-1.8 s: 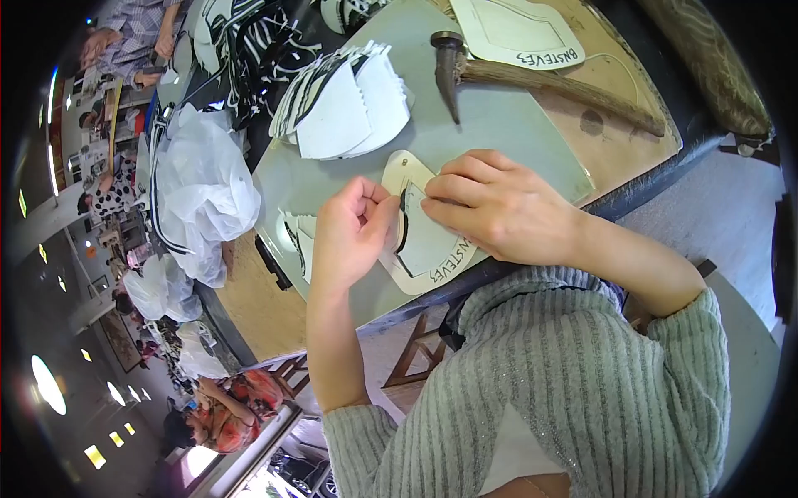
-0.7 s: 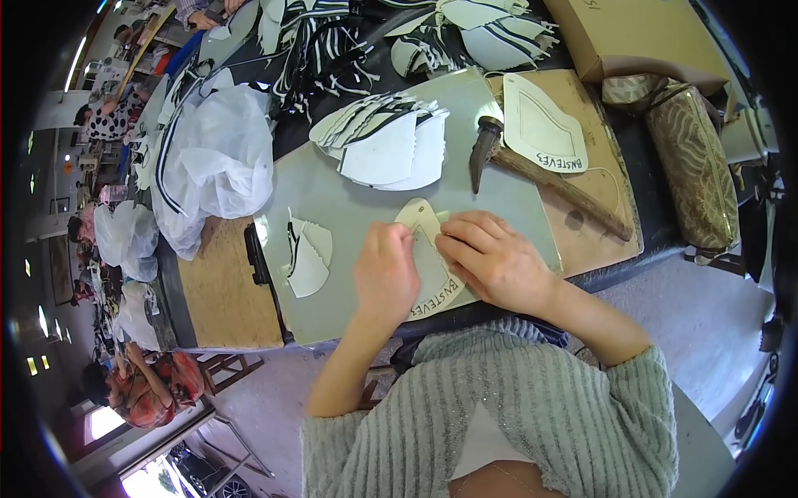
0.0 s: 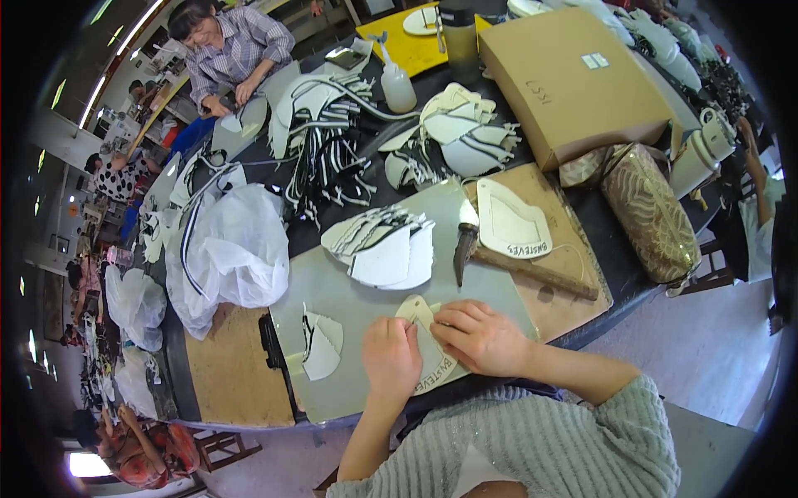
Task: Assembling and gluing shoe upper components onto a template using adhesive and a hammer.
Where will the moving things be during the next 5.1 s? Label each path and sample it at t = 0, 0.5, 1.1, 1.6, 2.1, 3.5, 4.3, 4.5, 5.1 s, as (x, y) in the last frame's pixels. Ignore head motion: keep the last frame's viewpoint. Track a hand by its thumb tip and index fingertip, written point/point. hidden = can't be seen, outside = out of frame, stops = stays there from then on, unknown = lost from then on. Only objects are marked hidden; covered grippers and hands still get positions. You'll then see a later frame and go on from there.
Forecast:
white shoe piece with black trim: (426, 349) (327, 364) (421, 343) (407, 346) (407, 346) (409, 337) (435, 345) (438, 345) (438, 361)
translucent glue squeeze bottle: (398, 87) (398, 87) (397, 92) (400, 78) (531, 344) (599, 268) (595, 271) (565, 259) (559, 277)
small blue-gray scrap: (378, 37) (378, 37) (382, 46) (318, 14) hidden (352, 344) stops
left hand: (413, 328)/(406, 328) (292, 352)/(283, 344) (407, 330)/(413, 320) (384, 332)/(369, 319) (291, 366)/(299, 360) (392, 315)/(381, 307) (421, 344)/(404, 313) (421, 338)/(413, 312) (419, 343)/(419, 322)
right hand: (448, 346)/(437, 326) (465, 332)/(450, 307) (381, 104)/(414, 67) (404, 111)/(404, 65) (542, 367)/(525, 320) (634, 278)/(603, 239) (636, 277)/(626, 223) (607, 244)/(587, 223) (599, 260)/(589, 219)

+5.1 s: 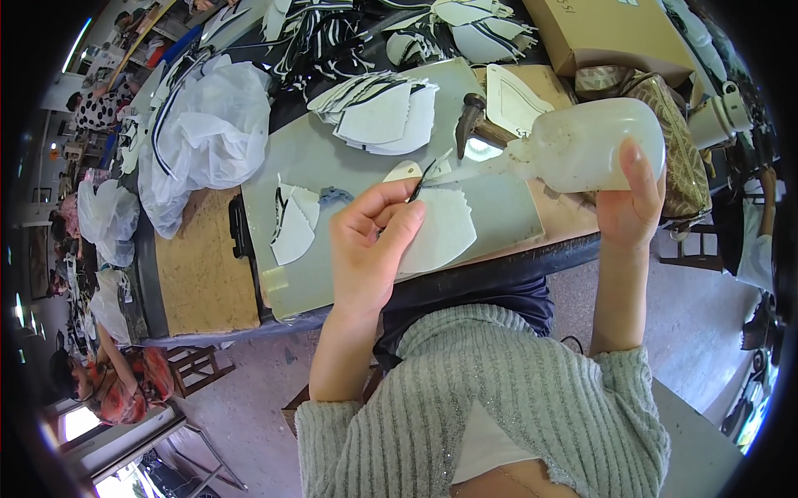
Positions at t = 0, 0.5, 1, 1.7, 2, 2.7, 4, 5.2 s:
white shoe piece with black trim: (439, 228) (425, 233) (430, 235) (434, 234) (433, 235) (423, 225) (445, 25) (445, 25)
white shoe piece with black trim: (411, 19) (411, 19) (411, 19) (411, 19) (411, 19) (411, 19) (411, 19) (407, 37)
translucent glue squeeze bottle: (591, 147) (591, 127) (602, 144) (596, 138) (597, 138) (612, 135) (603, 106) (370, 49)
left hand: (415, 208)/(417, 186) (407, 215)/(416, 188) (409, 215)/(414, 187) (413, 211)/(420, 182) (414, 220)/(421, 190) (405, 208)/(419, 182) (576, 91)/(581, 16) (382, 42)/(400, 24)
right hand: (633, 142)/(619, 107) (632, 124)/(622, 96) (644, 145)/(632, 99) (638, 135)/(626, 97) (632, 134)/(623, 98) (648, 134)/(639, 98) (643, 110)/(601, 81) (585, 123)/(557, 108)

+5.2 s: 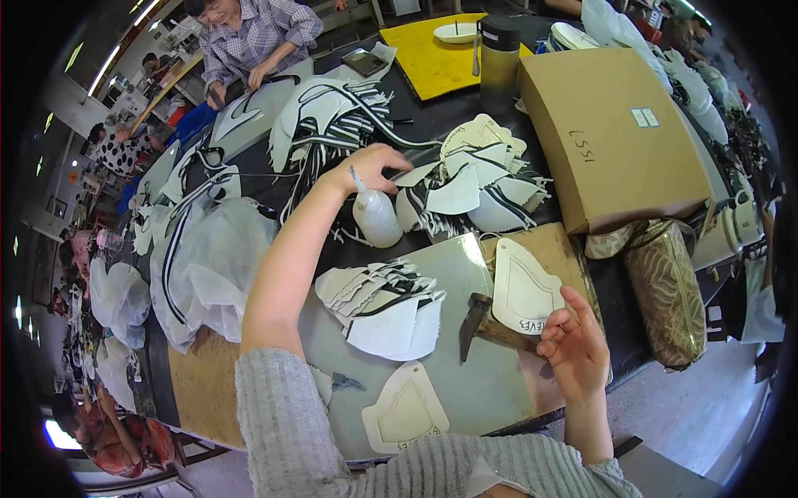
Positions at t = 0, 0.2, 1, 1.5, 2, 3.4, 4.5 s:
white shoe piece with black trim: (415, 176) (397, 133) (387, 429) (411, 425) (407, 424) (415, 424) (415, 423)
cream template marked BNSTEVE3: (405, 410) (405, 410) (405, 410) (405, 410) (406, 440) (414, 438) (414, 439)
left hand: (389, 186)/(408, 163) (369, 150)/(374, 140) (371, 424)/(381, 419) (405, 414)/(401, 388) (394, 411)/(387, 383) (402, 412)/(393, 391) (400, 411)/(390, 390)
right hand: (588, 312)/(563, 288) (584, 310)/(560, 286) (416, 406)/(412, 390) (429, 421)/(434, 411) (456, 430)/(446, 412) stops

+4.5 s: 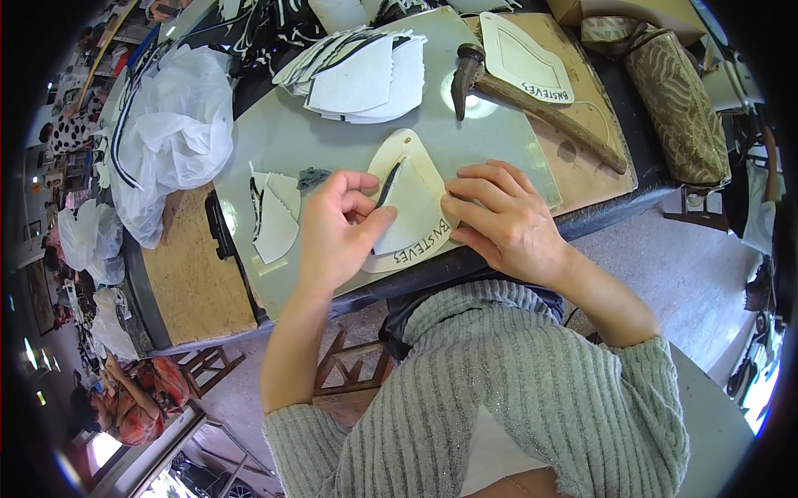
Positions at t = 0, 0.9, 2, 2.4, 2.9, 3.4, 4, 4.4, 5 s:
white shoe piece with black trim: (410, 208) (404, 208) (410, 210) (417, 205) (426, 202) (428, 203) (430, 208) stops
cream template marked BNSTEVE3: (410, 205) (397, 208) (393, 201) (384, 185) (397, 180) (387, 187) stops
hammer with wooden handle: (534, 106) (534, 106) (534, 106) (534, 106) (534, 106) (536, 89) (495, 163) (496, 165) (493, 173)
left hand: (390, 213)/(374, 188) (382, 218)/(365, 192) (386, 229)/(376, 215) (398, 221)/(397, 187) (405, 223)/(405, 182) (409, 221)/(405, 181) (407, 220)/(401, 182) (408, 222)/(398, 190) (402, 228)/(395, 201)
right hand: (463, 235)/(451, 205) (460, 236)/(435, 222) (460, 195)/(412, 188) (457, 187)/(422, 179) (470, 182)/(434, 168) (547, 106)/(522, 75) (470, 176)/(493, 157) (467, 181)/(490, 162) (462, 190)/(487, 169)

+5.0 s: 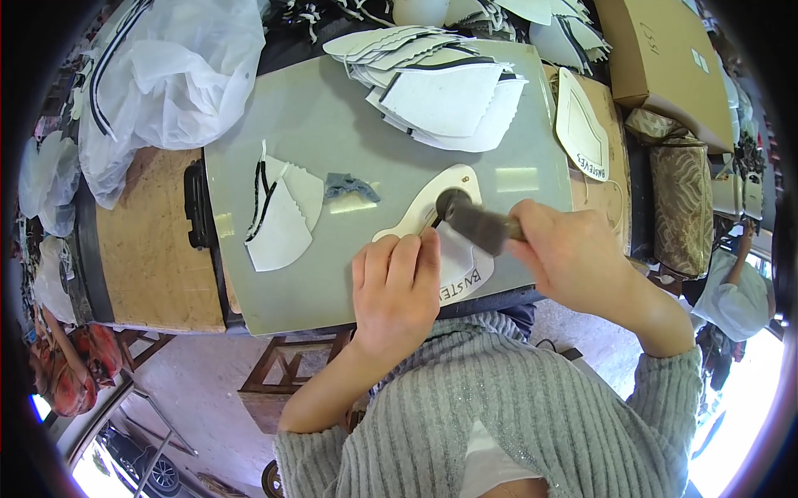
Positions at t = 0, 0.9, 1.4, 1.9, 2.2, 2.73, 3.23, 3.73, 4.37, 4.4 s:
white shoe piece with black trim: (455, 251) (446, 257) (444, 266) (440, 270) (438, 272) (440, 260) (444, 245) (438, 244) (436, 250) (438, 252)
hammer with wooden handle: (530, 232) (522, 244) (523, 250) (517, 248) (516, 249) (509, 237) (492, 250) (482, 255) (529, 227) (530, 228)
left hand: (424, 261)/(428, 233) (415, 268)/(418, 245) (413, 268)/(416, 253) (409, 274)/(411, 256) (412, 275)/(411, 257) (410, 279)/(404, 262) (411, 281)/(395, 280) (405, 279)/(388, 283) (399, 281)/(394, 263) (390, 278)/(387, 260)
right hand: (503, 244)/(530, 229) (494, 256)/(522, 242) (486, 262)/(517, 248) (489, 262)/(516, 246) (488, 259)/(513, 240) (487, 259)/(510, 234) (468, 273)/(491, 251) (455, 273)/(479, 251) (500, 230)/(526, 220) (500, 234)/(525, 223)

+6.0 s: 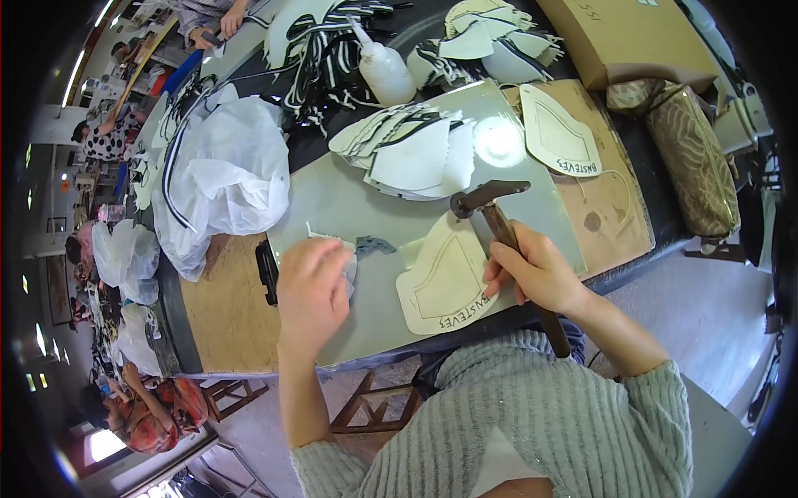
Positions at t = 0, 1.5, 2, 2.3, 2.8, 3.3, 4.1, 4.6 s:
white shoe piece with black trim: (339, 264) (329, 284) stops
white shoe piece with black trim: (411, 159) (455, 241) (489, 227) (488, 221) (474, 224) (437, 270) (447, 277) (448, 277)
hammer with wooden handle: (511, 249) (550, 203) (594, 223) stops
left hand: (338, 267)/(347, 252) (433, 250)/(430, 214) (477, 253)/(449, 190) (474, 244)/(443, 186) (456, 246)/(423, 191) (428, 287)/(417, 275) (435, 294)/(409, 277) (438, 297)/(411, 279)
right hand: (494, 244)/(496, 253) (544, 204)/(544, 180) (509, 164)/(493, 175) (501, 164)/(485, 177) (543, 141)/(463, 180) (503, 271)/(507, 239) (502, 301)/(502, 281) unknown

